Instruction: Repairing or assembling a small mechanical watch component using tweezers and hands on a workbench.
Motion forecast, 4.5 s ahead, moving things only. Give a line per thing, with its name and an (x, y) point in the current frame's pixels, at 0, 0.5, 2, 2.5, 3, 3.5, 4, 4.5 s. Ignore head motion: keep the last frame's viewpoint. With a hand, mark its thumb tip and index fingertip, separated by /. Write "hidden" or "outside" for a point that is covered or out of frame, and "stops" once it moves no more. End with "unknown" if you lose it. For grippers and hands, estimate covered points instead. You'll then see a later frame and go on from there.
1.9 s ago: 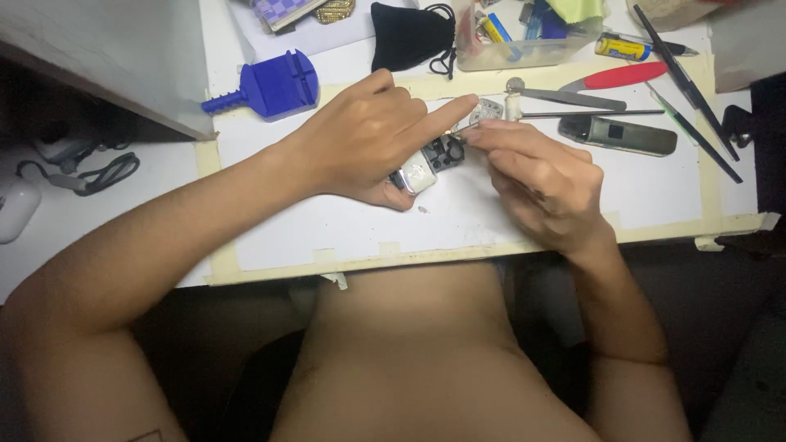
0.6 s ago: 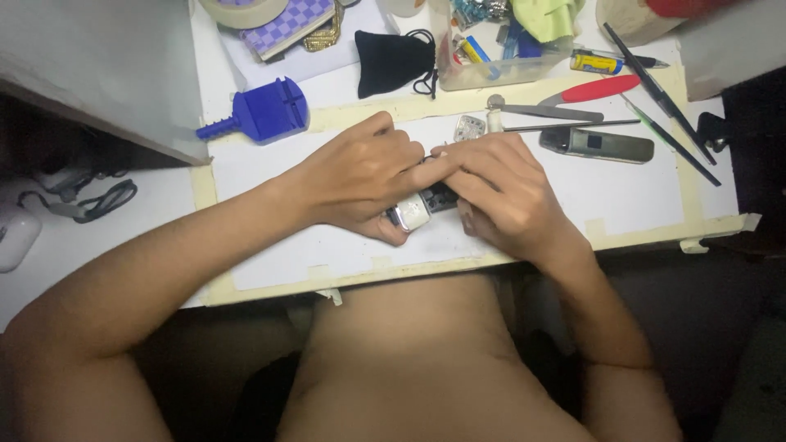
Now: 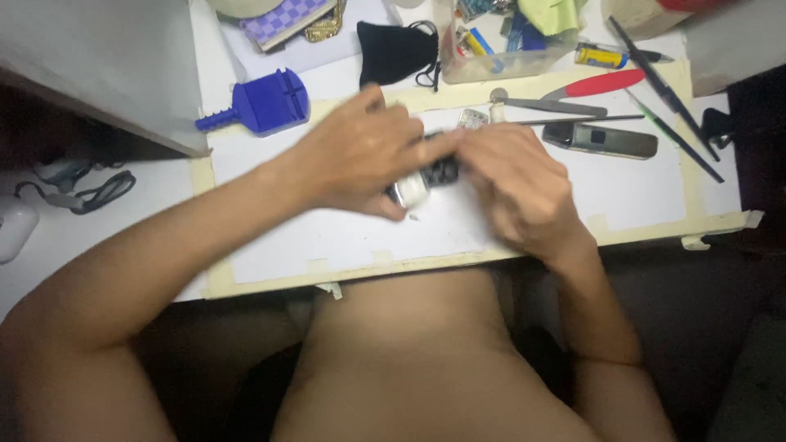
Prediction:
black watch case holder with white end: (422, 176) (419, 155) (420, 155) (416, 153) (409, 145) (408, 145) (414, 146) (415, 137)
fine steel tweezers: hidden hidden (451, 135) (452, 136) (454, 137) (453, 141) (450, 135) (464, 126)
left hand: (410, 213)/(461, 133) (404, 181)/(445, 111) (428, 173)/(454, 109) (429, 179)/(446, 103) (421, 172)/(442, 87) (422, 179)/(444, 87) (403, 177)/(431, 97) (363, 144)/(431, 73)
right hand: (481, 169)/(460, 150) (486, 150)/(486, 145) (473, 175)/(463, 160) (464, 182)/(458, 166) (485, 183)/(474, 161) (481, 180)/(471, 162) (472, 178)/(466, 161) (484, 161)/(476, 144)

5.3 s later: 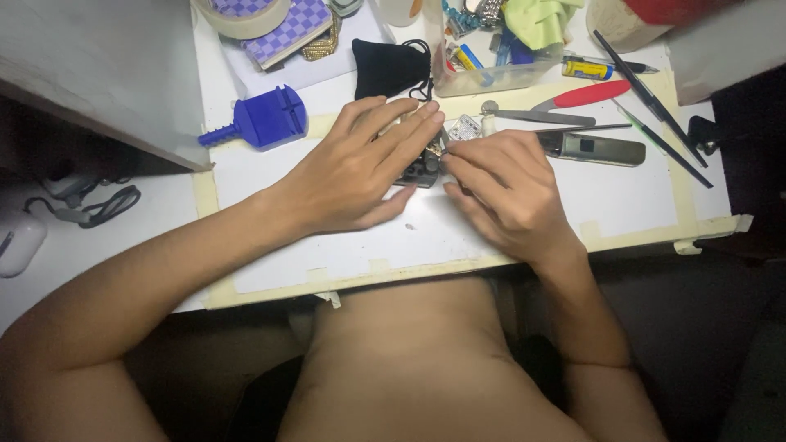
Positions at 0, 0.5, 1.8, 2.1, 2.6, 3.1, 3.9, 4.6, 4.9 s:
right hand: (445, 181)/(447, 162) (447, 178)/(445, 165) (448, 192)/(446, 184) (447, 188)/(446, 178) (452, 200)/(447, 183) (453, 197)/(445, 178) (457, 197)/(449, 182) (468, 196)/(450, 180) (469, 195)/(457, 178)

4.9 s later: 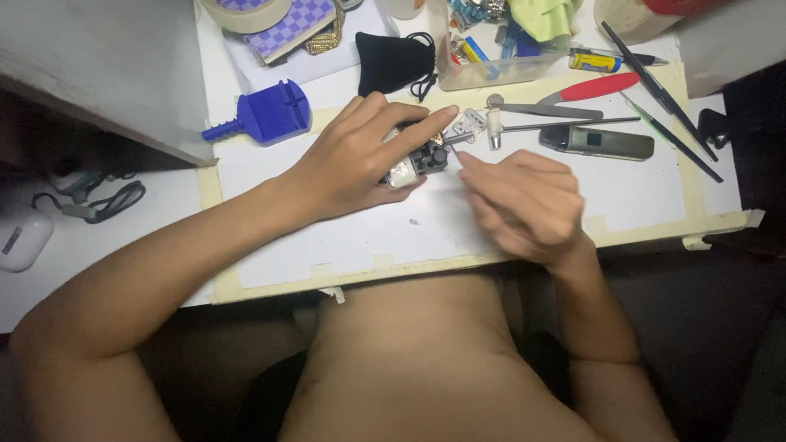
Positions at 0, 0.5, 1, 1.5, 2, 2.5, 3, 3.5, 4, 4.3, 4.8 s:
black watch case holder with white end: (414, 160) (414, 160) (413, 159) (414, 160) (418, 182) (419, 178) (419, 178) (415, 137) (397, 132) (397, 140) (396, 141)
fine steel tweezers: (456, 151) (519, 182) (502, 178) (490, 181) (489, 195) (494, 195) (510, 183) (507, 172) (500, 164) (480, 165) hidden
small gold watch component: (438, 139) (440, 141) (442, 143) (443, 145) (447, 172) (459, 167) (484, 151) (480, 141) (494, 142) (461, 131) hidden
left hand: (432, 172)/(449, 112) (430, 171)/(453, 119) (431, 174)/(455, 123) (427, 174)/(444, 126) (431, 198)/(450, 149) (429, 199)/(439, 162) (432, 198)/(439, 163) (392, 161)/(427, 153) (364, 128)/(398, 145) (361, 133)/(392, 153) (370, 125)/(397, 142)
right hand: (473, 191)/(461, 173) (545, 195)/(527, 164) (461, 181)/(451, 166) (455, 177)/(463, 136) (453, 176)/(450, 160) (461, 173)/(461, 155) (481, 154)/(483, 141) (480, 148)/(482, 135) (491, 151)/(492, 139) (470, 154)/(464, 127) (472, 148)/(464, 124)

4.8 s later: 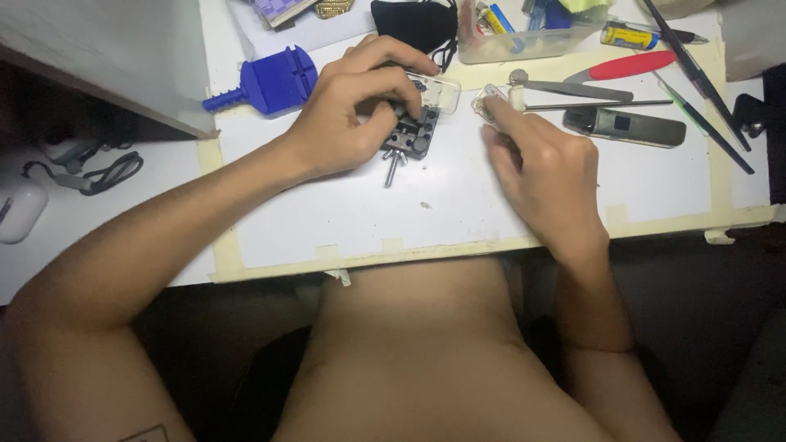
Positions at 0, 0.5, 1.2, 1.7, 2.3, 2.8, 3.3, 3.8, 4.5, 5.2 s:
black watch case holder with white end: (411, 119) (412, 127) (410, 142) (422, 109) (436, 144) (430, 179) (437, 159) (442, 156) (453, 180) (441, 153)
fine steel tweezers: hidden hidden (536, 159) (536, 152) (535, 138) stops
left hand: (384, 100)/(413, 120) (405, 111)/(431, 123) (407, 196)/(452, 99) (444, 151)/(434, 42) (441, 187)/(455, 74) (449, 206)/(445, 141) (444, 207)/(447, 116) (454, 203)/(457, 92) (456, 169)/(474, 157) (402, 129)/(450, 103)
right hand: (493, 129)/(486, 102) (493, 125)/(488, 112) (475, 138)/(477, 106) (460, 154)/(473, 115) (479, 187)/(497, 146) (484, 156)/(493, 196) (485, 149)/(497, 187) (496, 161)/(506, 195) (487, 143)/(483, 178) (492, 138)/(491, 186)

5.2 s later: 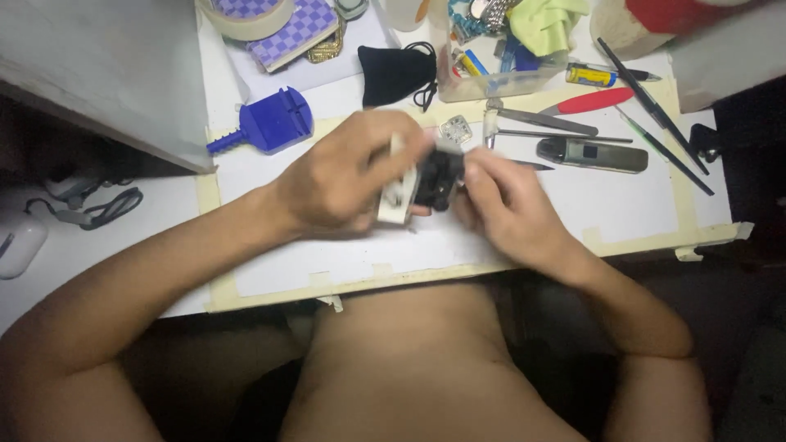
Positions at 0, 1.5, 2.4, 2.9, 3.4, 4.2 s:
black watch case holder with white end: (421, 179) (390, 127) (398, 137) (402, 139) (405, 142) (407, 146)
left hand: (386, 159)/(426, 135) (415, 153)/(375, 77) (420, 165)/(402, 91) (420, 173)/(406, 93) (421, 175)/(411, 97) (422, 180)/(414, 101)
right hand: (466, 164)/(470, 208) (477, 133)/(477, 117) (483, 139)/(498, 143) (464, 156)/(465, 145) (474, 147)/(483, 144) (467, 150)/(465, 137)

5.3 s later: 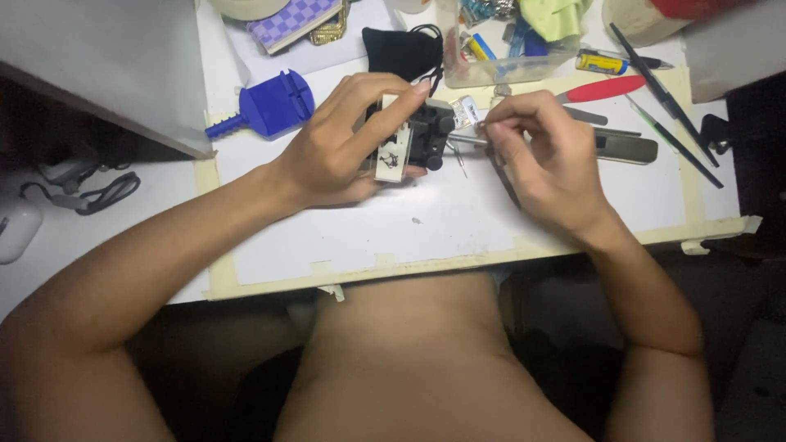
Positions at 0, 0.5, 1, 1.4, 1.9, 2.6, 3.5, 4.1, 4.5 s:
small gold watch component: (483, 126) (449, 137) (435, 144) (432, 146) (431, 144) (436, 144) (434, 149) (433, 143) (436, 152)
left hand: (429, 169)/(419, 92) (426, 169)/(424, 91) (418, 159)/(418, 96) (394, 134)/(415, 99) (422, 159)/(413, 93) (422, 162)/(412, 90) (422, 168)/(414, 99) (408, 140)/(410, 95) (387, 136)/(417, 100)
right hand: (492, 127)/(492, 120) (460, 143)/(463, 136) (442, 147)/(448, 144) (448, 148)/(437, 142) (448, 152)/(437, 139) (443, 163)/(452, 139) (441, 163)/(444, 147) (442, 163)/(443, 139) (440, 165)/(437, 143)

